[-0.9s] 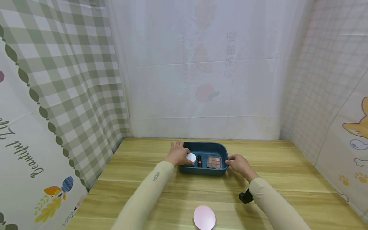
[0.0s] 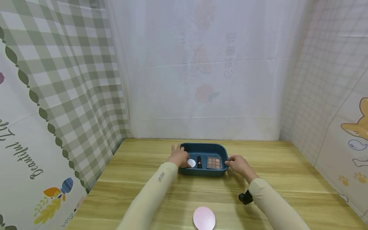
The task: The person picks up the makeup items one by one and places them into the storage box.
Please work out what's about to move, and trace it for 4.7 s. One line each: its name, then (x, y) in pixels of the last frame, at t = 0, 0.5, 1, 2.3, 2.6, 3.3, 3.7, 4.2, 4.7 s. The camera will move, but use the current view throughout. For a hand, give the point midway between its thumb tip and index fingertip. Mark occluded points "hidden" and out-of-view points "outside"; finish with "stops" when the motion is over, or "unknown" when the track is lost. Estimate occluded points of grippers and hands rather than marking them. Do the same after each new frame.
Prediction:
pink round compact: (204, 218) (204, 218) (204, 218) (204, 218) (204, 218) (204, 218) (204, 219) (204, 215) (203, 193)
left hand: (194, 165) (194, 161) (194, 160) (208, 195) (210, 212) (209, 222) (208, 223) (208, 218) (207, 198)

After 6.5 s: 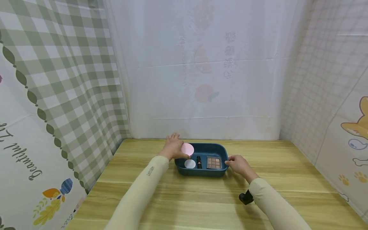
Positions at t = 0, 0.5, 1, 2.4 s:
pink round compact: (187, 149) (189, 150) (189, 151) (193, 156)

